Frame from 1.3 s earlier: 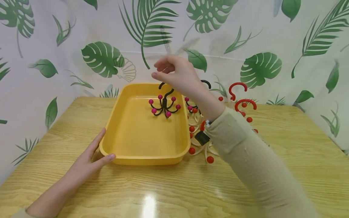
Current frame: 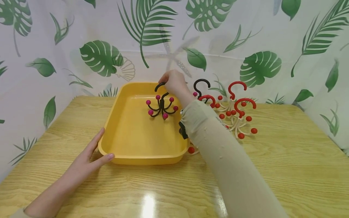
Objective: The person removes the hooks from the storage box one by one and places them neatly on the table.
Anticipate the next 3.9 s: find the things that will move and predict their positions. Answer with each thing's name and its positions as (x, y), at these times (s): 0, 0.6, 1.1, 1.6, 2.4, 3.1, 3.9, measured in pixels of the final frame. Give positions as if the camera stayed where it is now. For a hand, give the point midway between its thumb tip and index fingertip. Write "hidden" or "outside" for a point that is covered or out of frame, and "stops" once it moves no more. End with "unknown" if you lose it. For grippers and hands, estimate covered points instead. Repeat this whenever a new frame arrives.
black hook hanger with pink ball tips: (162, 103) (152, 101) (164, 101) (203, 116) (252, 136) (246, 143) (244, 143)
right hand: (170, 87) (160, 81) (174, 71) unknown

